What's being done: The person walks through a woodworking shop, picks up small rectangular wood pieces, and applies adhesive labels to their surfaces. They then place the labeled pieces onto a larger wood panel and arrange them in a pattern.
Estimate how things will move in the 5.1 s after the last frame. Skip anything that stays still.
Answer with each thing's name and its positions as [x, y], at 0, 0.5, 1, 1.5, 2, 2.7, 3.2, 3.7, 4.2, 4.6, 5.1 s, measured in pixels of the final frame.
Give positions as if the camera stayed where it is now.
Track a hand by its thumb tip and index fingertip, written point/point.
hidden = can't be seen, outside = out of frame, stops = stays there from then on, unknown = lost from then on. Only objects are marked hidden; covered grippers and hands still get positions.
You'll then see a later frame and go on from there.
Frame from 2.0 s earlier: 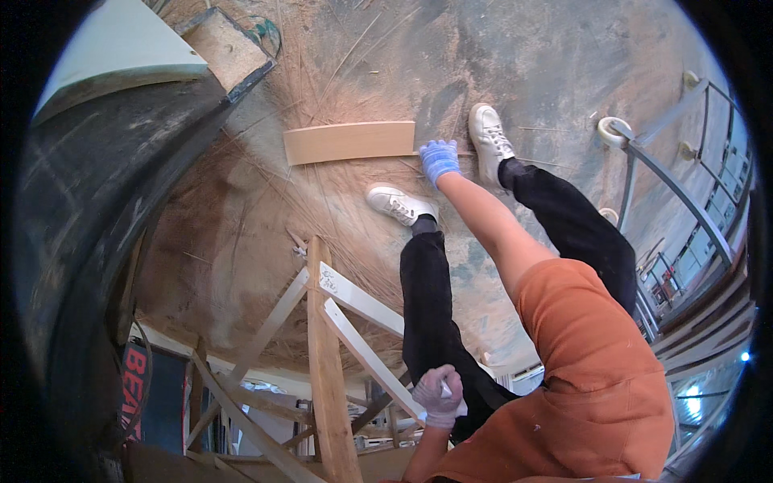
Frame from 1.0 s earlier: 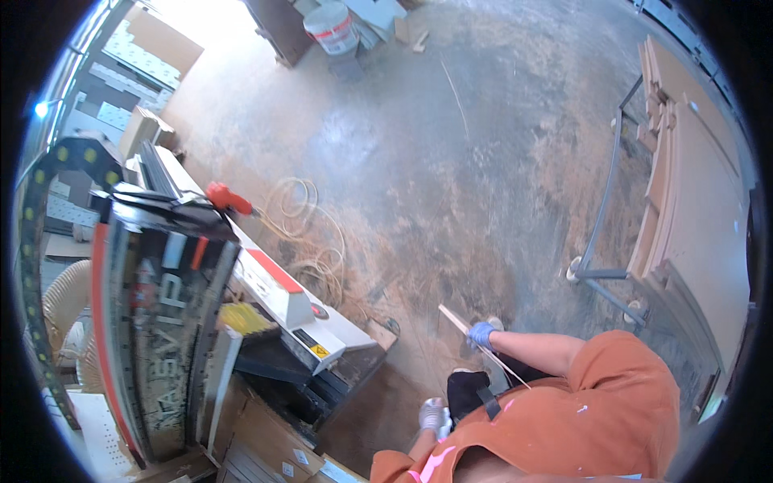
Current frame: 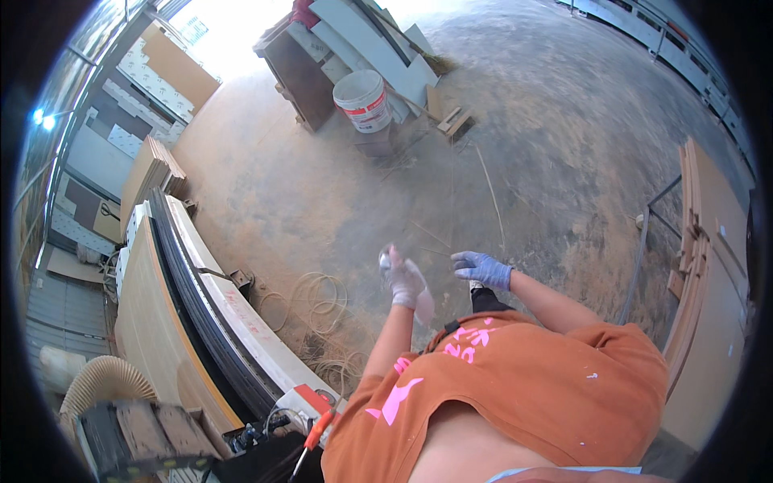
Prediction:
crumpled white label backing paper: [418, 290] [410, 180] [354, 123] [353, 75] hidden hidden hidden hidden hidden hidden hidden
left hand: [392, 249]/[397, 252] [386, 166]/[386, 165] [359, 113]/[344, 110] [338, 151]/[325, 161] [419, 204]/[429, 220] [497, 271]/[499, 274] [513, 368]/[513, 368] [571, 416]/[567, 410] outside outside outside
right hand: [457, 273]/[452, 258] [415, 168]/[414, 168] [350, 118]/[348, 123] [347, 72]/[350, 73] [341, 114]/[339, 114] [410, 271]/[409, 274] [416, 414]/[418, 410] outside outside outside outside

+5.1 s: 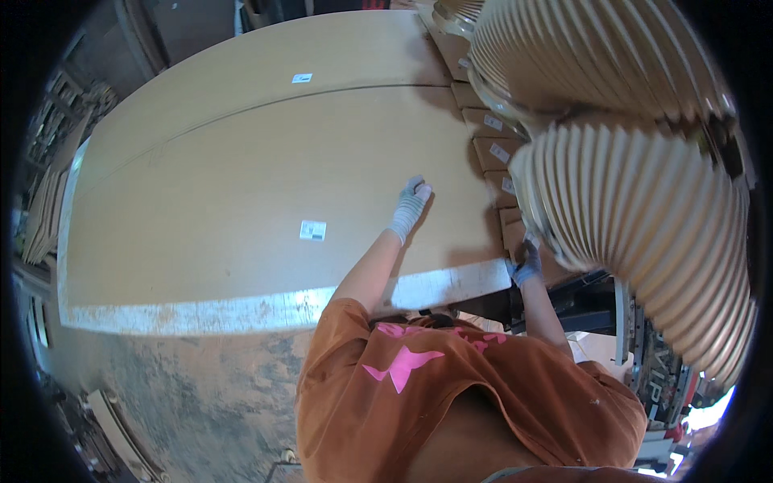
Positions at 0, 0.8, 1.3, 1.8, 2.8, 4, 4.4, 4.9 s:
bunch of small labeled wood boards: [501, 175] [504, 159] [506, 158] [500, 154] [448, 199] [310, 245] [291, 249] [292, 239]
left hand: [429, 187]/[421, 178] [469, 102]/[457, 87] [484, 93]/[476, 88] [490, 128]/[485, 113] [403, 203]/[391, 188] [321, 298]/[301, 277] [299, 301]/[270, 281] [296, 285]/[281, 266]
right hand: [528, 241]/[524, 238] [540, 256]/[535, 253] [539, 258]/[533, 252] [514, 252]/[529, 235] [501, 243]/[506, 245] [359, 201]/[359, 176] [345, 225]/[358, 198] [349, 215]/[353, 205]

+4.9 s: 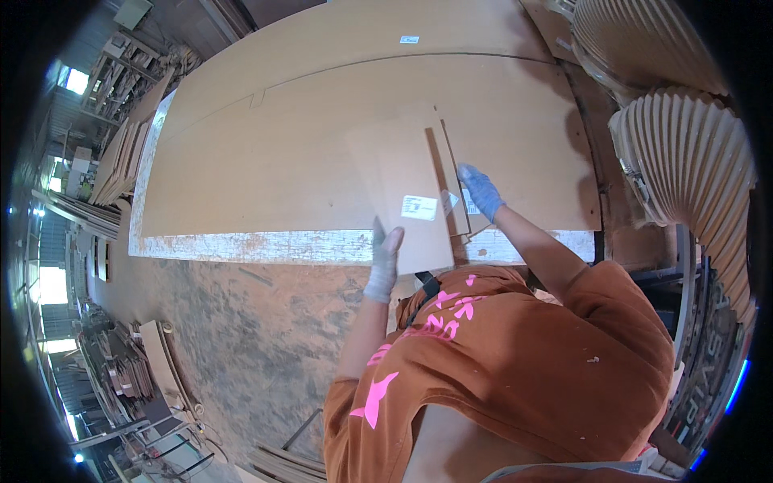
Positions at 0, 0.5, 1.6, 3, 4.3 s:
bunch of small labeled wood boards: [405, 187] [424, 197] [430, 189] [405, 197] [410, 187]
wide labeled wood panel with holes: [550, 27] [550, 27] [550, 27] [547, 34] [492, 131]
left hand: [400, 231]/[385, 213] [431, 240]/[401, 226] [401, 201]/[391, 195] [395, 214]/[371, 216] [410, 209]/[422, 213]
right hand: [455, 176]/[458, 168] [438, 203]/[449, 179] [482, 161]/[481, 157] [548, 75]/[545, 77] [435, 196]/[445, 183]

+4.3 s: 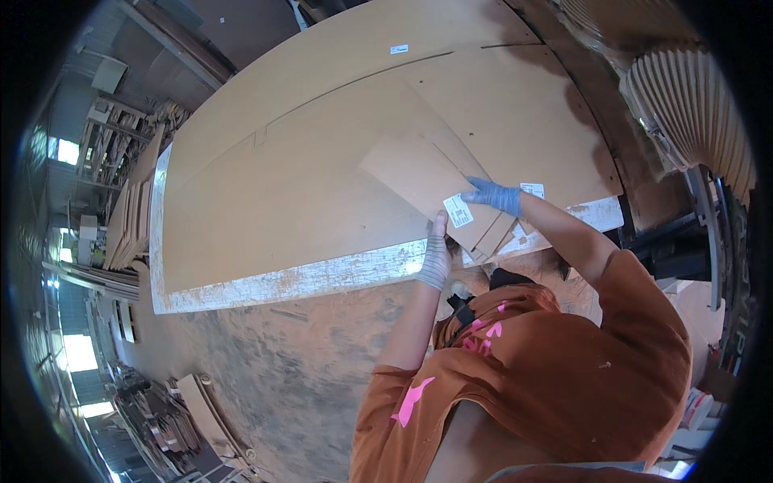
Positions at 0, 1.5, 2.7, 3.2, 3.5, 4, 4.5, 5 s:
bunch of small labeled wood boards: [435, 193] [449, 295] [370, 393] [363, 391] [368, 400] [391, 412] [283, 436] [249, 466]
wide labeled wood panel with holes: [495, 121] [495, 121] [472, 195] [376, 211] [331, 224] [282, 264] [251, 324] [242, 363]
left hand: [441, 213]/[451, 216] [437, 356]/[436, 330] [375, 438]/[381, 422] [366, 433]/[374, 410] [384, 442]/[385, 409] [422, 444]/[420, 427] [298, 462]/[307, 442] [255, 481]/[260, 470]
right hand: [461, 196]/[465, 182] [507, 230]/[509, 225] [511, 240]/[503, 236] [438, 232]/[429, 215] [379, 220]/[366, 210] [303, 234]/[299, 237] [225, 314]/[231, 316] [210, 359]/[218, 358]

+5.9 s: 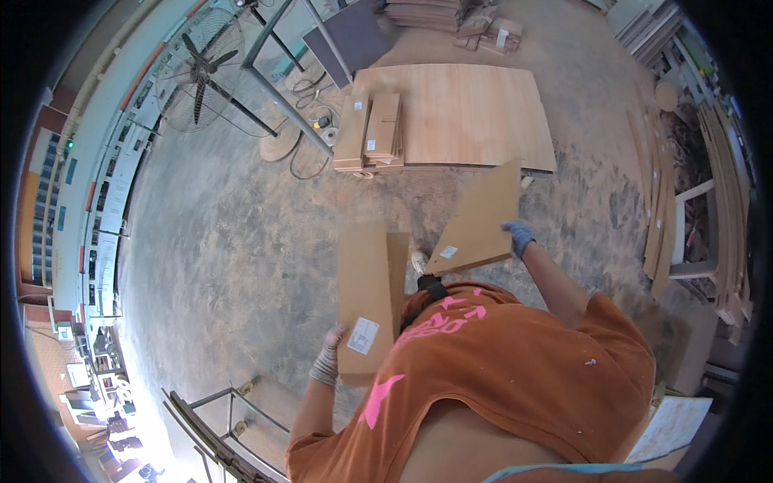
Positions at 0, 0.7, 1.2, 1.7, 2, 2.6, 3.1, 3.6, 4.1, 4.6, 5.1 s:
bunch of small labeled wood boards: [368, 299] [341, 236] [356, 200] [348, 121] [354, 112] [376, 113] [368, 120] [369, 123] [376, 109] stops
wide labeled wood panel with holes: [481, 220] [437, 170] [436, 129] [436, 129] [436, 129] [436, 129] [436, 129] [436, 129] [434, 127] [423, 123] [430, 118]
left hand: [343, 329]/[360, 326] [331, 293]/[345, 296] [334, 251]/[350, 260] [327, 162]/[335, 171] [342, 137]/[344, 137] [377, 137]/[374, 138] [356, 145]/[354, 148] [351, 142]/[341, 144] [385, 142]/[383, 122] [383, 145]/[380, 124] [381, 146]/[378, 126]
right hand: [501, 223]/[499, 228] [449, 163]/[452, 165] [432, 159]/[429, 157] [370, 109]/[367, 129] [361, 115]/[370, 122] [380, 133]/[394, 128] [369, 139]/[382, 134] [376, 135]/[393, 135] [433, 150]/[450, 149] [445, 141]/[457, 143] [422, 202]/[432, 205]

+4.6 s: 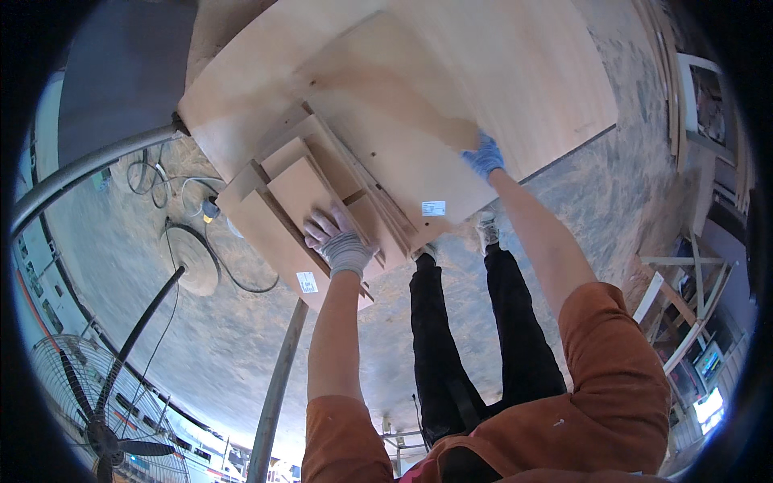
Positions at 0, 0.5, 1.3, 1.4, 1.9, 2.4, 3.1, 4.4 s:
wide labeled wood panel with holes: [393, 127] [408, 118] [408, 118] [408, 118] hidden hidden hidden hidden
left hand: [374, 245]/[328, 204] [367, 241]/[326, 207] [459, 262]/[440, 237] [474, 239]/[458, 214] [628, 278]/[625, 265] [649, 219]/[641, 210] [705, 236]/[701, 228] [725, 224]/[722, 221]
right hand: [459, 145]/[473, 129] [490, 283]/[496, 267] [540, 353]/[538, 346] [534, 359]/[531, 353] [588, 358]/[582, 353] [650, 301]/[645, 297] [683, 294]/[680, 292] [727, 263]/[726, 262]

